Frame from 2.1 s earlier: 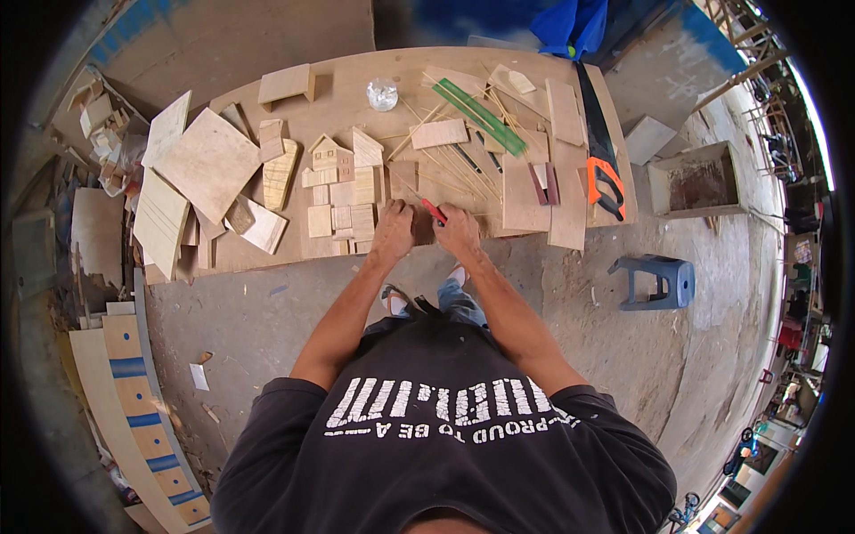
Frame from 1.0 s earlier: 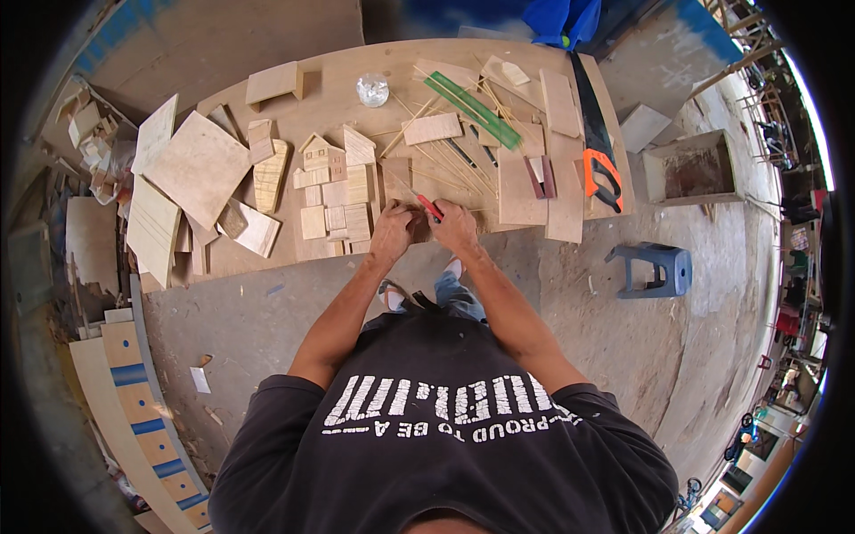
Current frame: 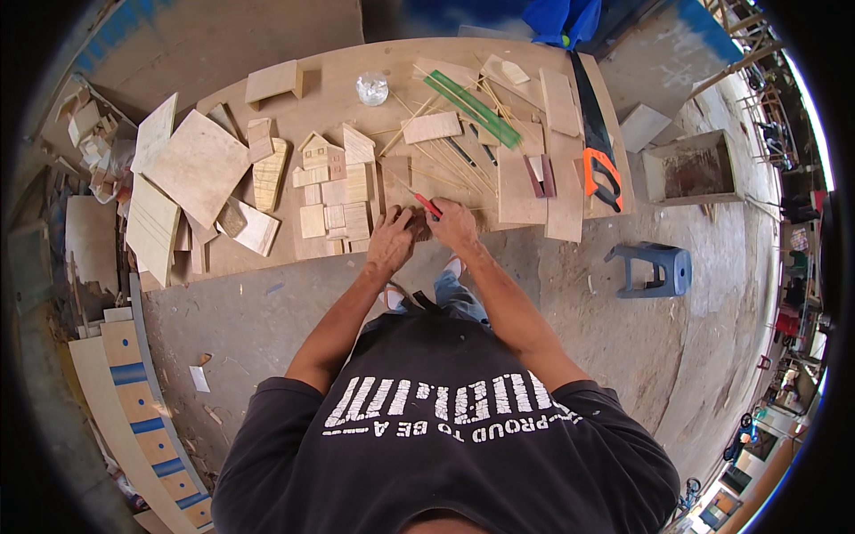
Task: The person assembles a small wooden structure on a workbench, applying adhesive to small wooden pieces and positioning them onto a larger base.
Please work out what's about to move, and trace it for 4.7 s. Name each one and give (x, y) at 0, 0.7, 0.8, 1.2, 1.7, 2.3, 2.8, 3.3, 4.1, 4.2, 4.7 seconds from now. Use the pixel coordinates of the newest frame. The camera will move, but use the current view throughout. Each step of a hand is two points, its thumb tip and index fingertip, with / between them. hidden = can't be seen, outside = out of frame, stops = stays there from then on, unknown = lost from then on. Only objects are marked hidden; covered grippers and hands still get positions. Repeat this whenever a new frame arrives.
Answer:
red utility knife: (425, 203) (443, 234) (437, 235) (433, 233) (434, 235) (434, 233) (440, 234) (437, 234) (438, 237) (438, 234) (471, 220)
left hand: (415, 232)/(422, 217) (414, 236)/(420, 215) (413, 236)/(420, 215) (415, 235)/(420, 215) (416, 236)/(421, 217) (419, 236)/(422, 216) (417, 232)/(420, 216) (415, 234)/(421, 212) (417, 236)/(423, 214) (417, 235)/(423, 213) (425, 212)/(421, 212)
right hand: (427, 211)/(435, 210) (441, 239)/(444, 244) (434, 239)/(438, 246) (428, 240)/(434, 244) (428, 242)/(436, 248) (429, 238)/(436, 246) (437, 239)/(442, 253) (432, 239)/(438, 251) (433, 240)/(440, 251) (433, 239)/(439, 249) (465, 230)/(471, 229)

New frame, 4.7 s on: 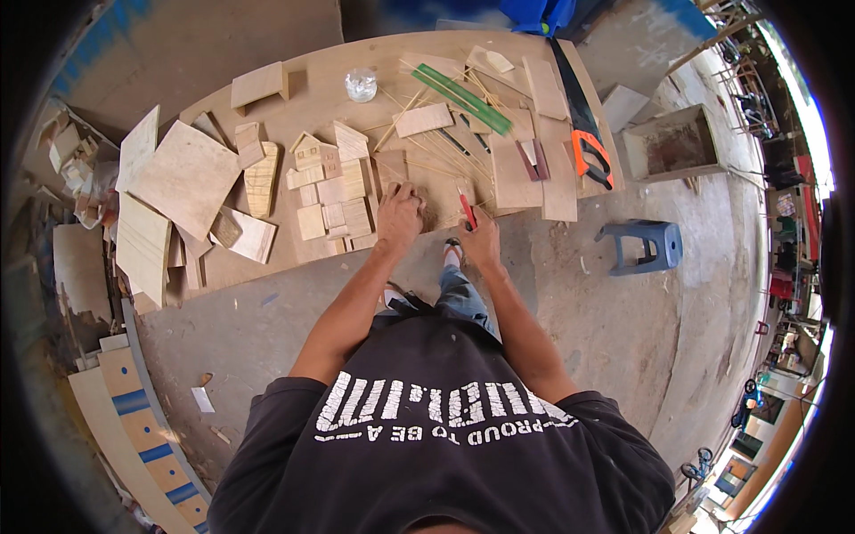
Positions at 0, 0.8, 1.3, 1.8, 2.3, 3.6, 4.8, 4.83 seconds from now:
red utility knife: (468, 210) (458, 208) (461, 207) (461, 208) (461, 208) (445, 196) (425, 186) (424, 186)
left hand: (421, 205)/(418, 206) (415, 206)/(414, 200) (419, 207)/(416, 204) (417, 208)/(413, 205) (421, 208)/(418, 206) (396, 209)/(395, 204) (421, 204)/(421, 199) (421, 204)/(421, 200)
right hand: (463, 220)/(469, 218) (461, 218)/(466, 213) (462, 215)/(467, 211) (462, 214)/(468, 211) (462, 214)/(468, 212) (452, 205)/(454, 198) (427, 198)/(429, 194) (426, 198)/(429, 194)

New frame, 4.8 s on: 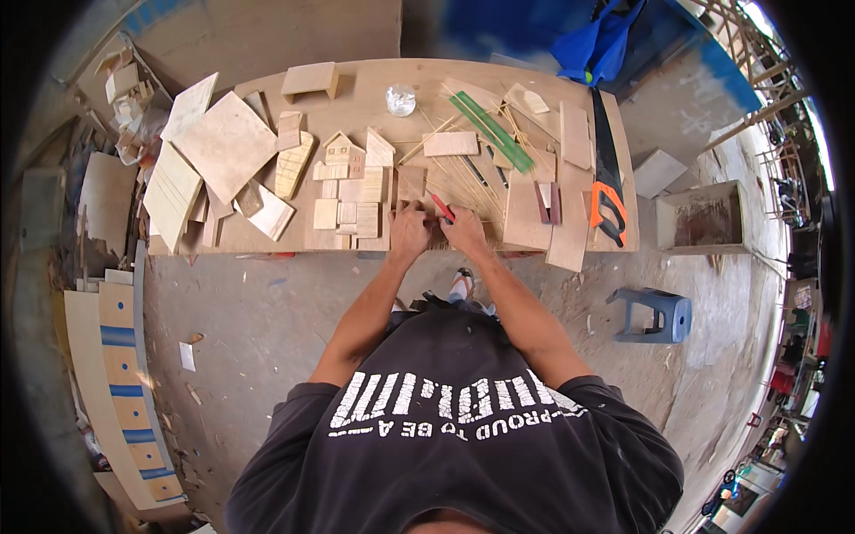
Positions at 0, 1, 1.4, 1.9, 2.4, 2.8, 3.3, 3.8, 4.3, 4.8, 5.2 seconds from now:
left hand: (433, 222)/(435, 219) (430, 224)/(432, 217) (433, 222)/(434, 217) (432, 223)/(433, 218) (432, 223)/(433, 219) (430, 222)/(432, 218) (416, 224)/(417, 218) (429, 225)/(425, 229) (430, 225)/(427, 226) (420, 218)/(406, 210) (428, 220)/(407, 211)

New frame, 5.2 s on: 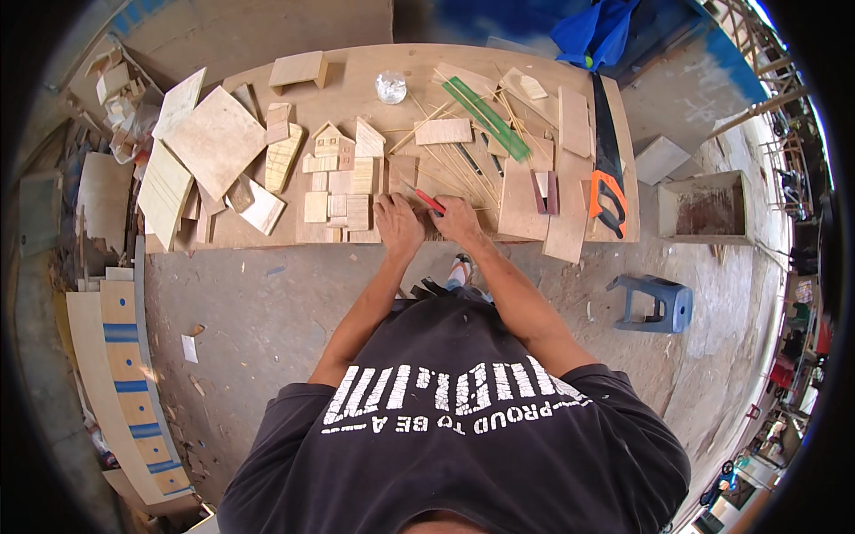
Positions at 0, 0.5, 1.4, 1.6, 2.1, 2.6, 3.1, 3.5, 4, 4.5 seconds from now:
red utility knife: (427, 200) (454, 209) (439, 233) (439, 232) (441, 234) (439, 231) (481, 217) (487, 258) (484, 258) (491, 260)
left hand: (422, 210)/(400, 201) (424, 212)/(402, 201) (426, 208)/(406, 201) (425, 207)/(406, 201) (427, 210)/(413, 207) (425, 210)/(412, 207) (424, 207)/(411, 206) (418, 204)/(412, 202) (430, 207)/(428, 208) (427, 211)/(425, 211)
right hand: (430, 211)/(435, 206) (451, 216)/(454, 224) (436, 240)/(441, 243) (435, 240)/(440, 244) (437, 240)/(442, 244) (436, 237)/(440, 248) (473, 227)/(469, 238) (479, 266)/(471, 276) (476, 264)/(477, 275) (484, 263)/(486, 275)

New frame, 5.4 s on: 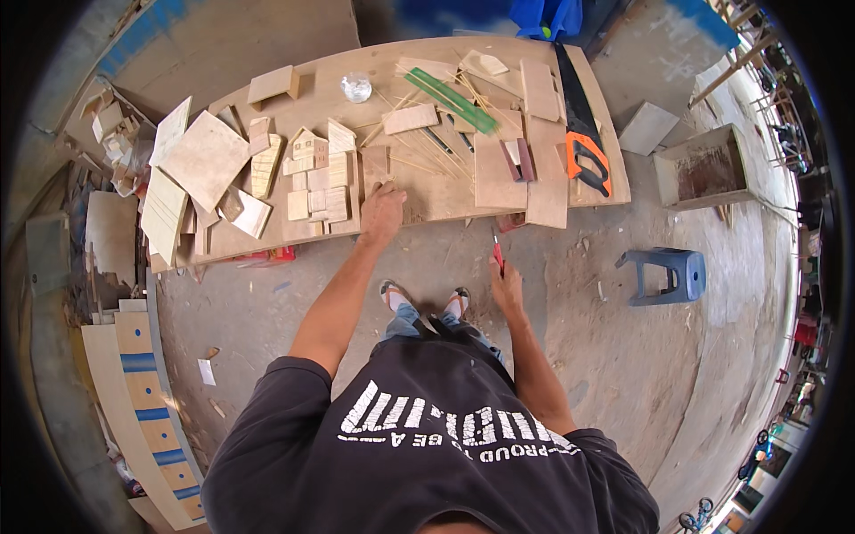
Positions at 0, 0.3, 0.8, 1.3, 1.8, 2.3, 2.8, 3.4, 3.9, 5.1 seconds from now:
red utility knife: (498, 255) (502, 277) (498, 298) (494, 289) (496, 290) (462, 300) (452, 257) (429, 195) (425, 192) (415, 193)
thin wooden stick: hidden hidden hidden (446, 254) (448, 249) (454, 291) (435, 265) (386, 196) (395, 198) (397, 198)
left hand: (402, 197)/(401, 199) (373, 216)/(371, 216) (429, 283)/(426, 282) (438, 265)/(436, 265) (445, 255)/(441, 255) (452, 301)/(454, 302) (430, 268)/(432, 268) (387, 198)/(384, 198) (394, 209)/(395, 195) (403, 206)/(403, 197)
right hand: (492, 259)/(497, 271) (498, 281)/(501, 286) (488, 297)/(485, 308) (485, 286)/(481, 294) (489, 286)/(488, 295) (457, 296)/(459, 296) (441, 255)/(447, 255) (432, 200)/(432, 192) (431, 195)/(426, 188) (421, 191)/(415, 194)

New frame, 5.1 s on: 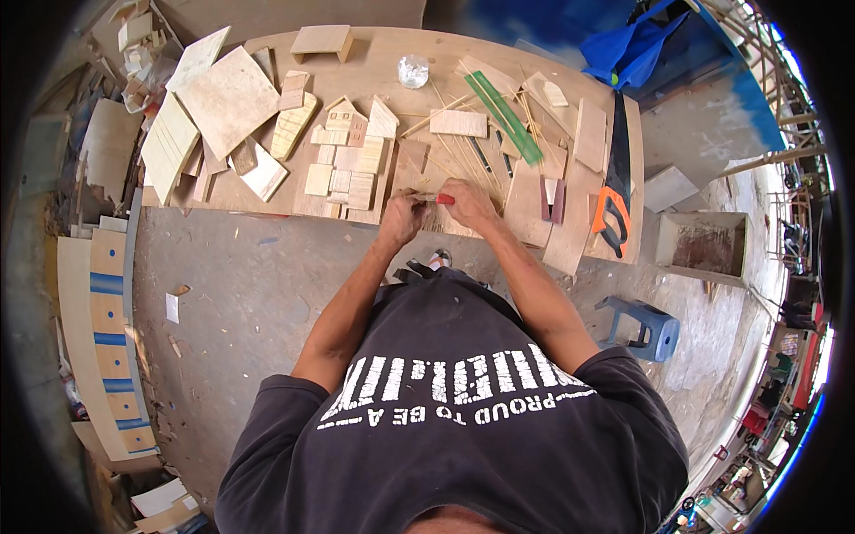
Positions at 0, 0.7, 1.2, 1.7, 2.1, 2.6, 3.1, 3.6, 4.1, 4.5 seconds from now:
left hand: (425, 209)/(427, 199) (427, 206)/(426, 196) (430, 207)/(426, 194) (423, 207)/(423, 195) (410, 202)/(412, 200) (425, 200)/(419, 202) (430, 201)/(425, 200) (411, 199)/(398, 193) (417, 197)/(401, 187) (419, 195)/(401, 183)
right hand: (447, 199)/(440, 200) (440, 205)/(436, 198) (440, 204)/(437, 196) (436, 205)/(436, 196) (439, 202)/(438, 195) (436, 200)/(436, 195) (434, 202)/(434, 197) (433, 203)/(434, 195) (439, 201)/(437, 195) (443, 189)/(446, 184)

